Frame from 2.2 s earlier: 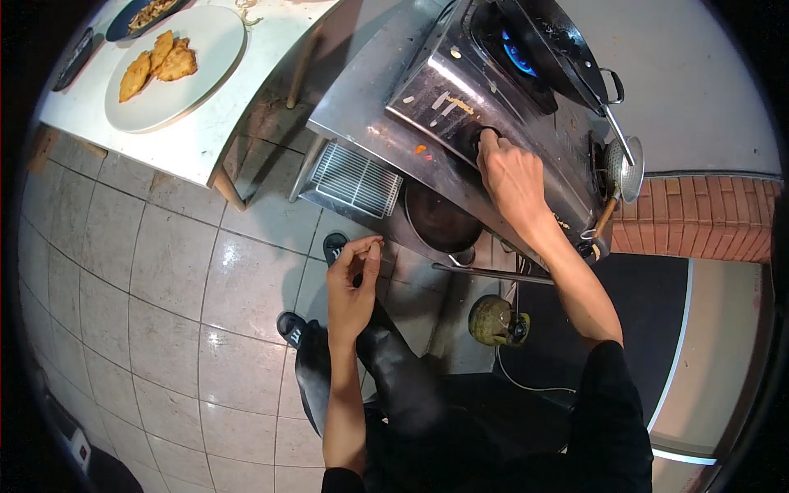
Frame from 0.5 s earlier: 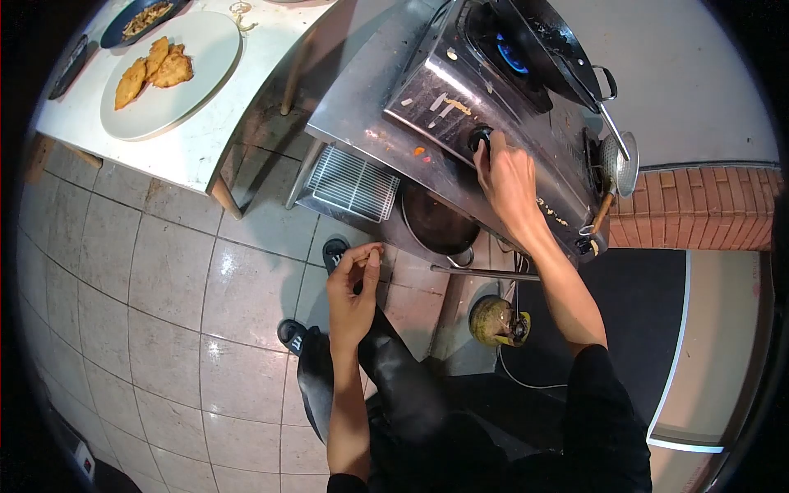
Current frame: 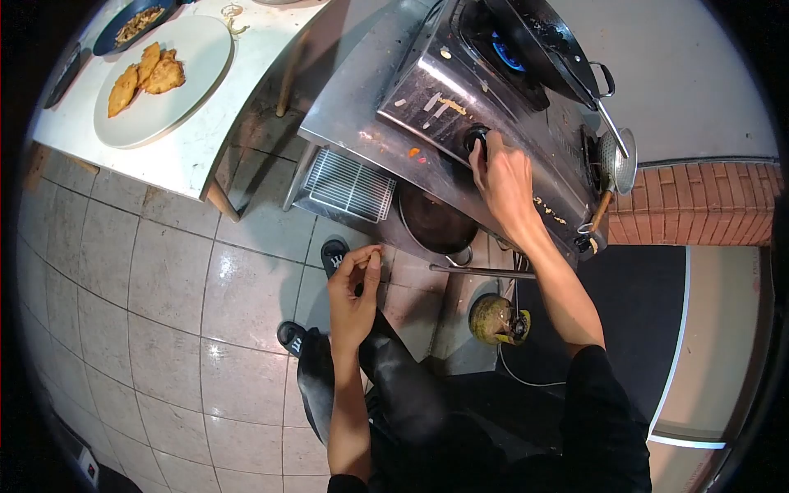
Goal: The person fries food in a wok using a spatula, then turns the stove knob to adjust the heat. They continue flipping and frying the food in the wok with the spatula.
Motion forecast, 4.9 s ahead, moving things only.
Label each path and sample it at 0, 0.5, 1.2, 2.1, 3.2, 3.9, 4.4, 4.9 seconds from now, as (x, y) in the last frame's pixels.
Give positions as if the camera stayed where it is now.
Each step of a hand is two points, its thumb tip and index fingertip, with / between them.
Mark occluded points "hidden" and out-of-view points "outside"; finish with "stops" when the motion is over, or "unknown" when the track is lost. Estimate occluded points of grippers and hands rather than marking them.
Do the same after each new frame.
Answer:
black stove knob: (476, 138) (476, 136) (497, 146) stops
slotted spatula with metal handle: (599, 106) (599, 106) (599, 106) (630, 75) (600, 53) (587, 35) (615, 56) (603, 55)
large yellow fritter: hidden hidden (519, 24) (519, 24) (519, 24) (519, 21) (540, 35) (529, 34)
small yellow fritter: hidden hidden (543, 43) (543, 43) (543, 43) (543, 43) (575, 54) (579, 50)
left hand: (379, 259)/(381, 252) (381, 259)/(383, 253) (532, 5)/(515, 5) outside outside outside outside outside
right hand: (477, 145)/(489, 152) (477, 145)/(489, 152) (626, 161)/(640, 152) (642, 106)/(638, 115) (615, 54)/(610, 63) (604, 42)/(600, 53) (629, 68)/(624, 77) (617, 63)/(613, 76)

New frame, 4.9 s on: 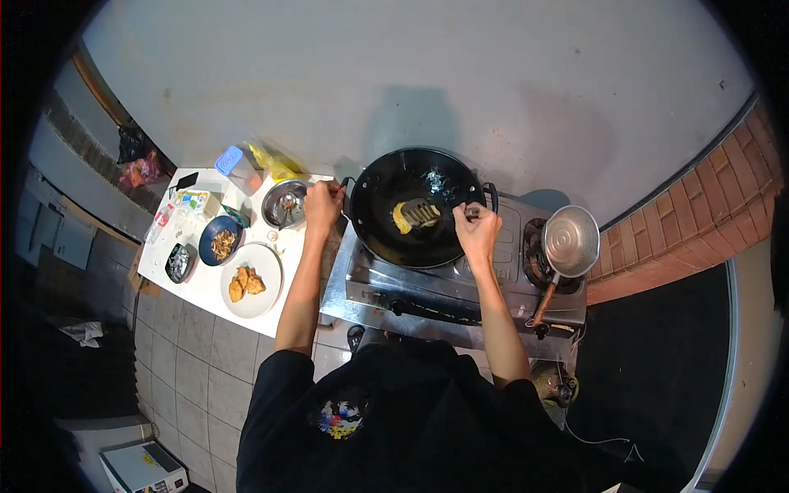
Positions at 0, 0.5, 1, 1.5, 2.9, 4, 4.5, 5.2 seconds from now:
slotted spatula with metal handle: (441, 213) (427, 219) (425, 219) (426, 219) (438, 225) (446, 219) (452, 207) (450, 208)
right hand: (460, 206)/(463, 219) (447, 204)/(450, 215) (438, 205)/(442, 214) (444, 208)/(446, 219) (456, 205)/(459, 225) (465, 203)/(465, 221) (459, 195)/(469, 209) (457, 196)/(465, 211)

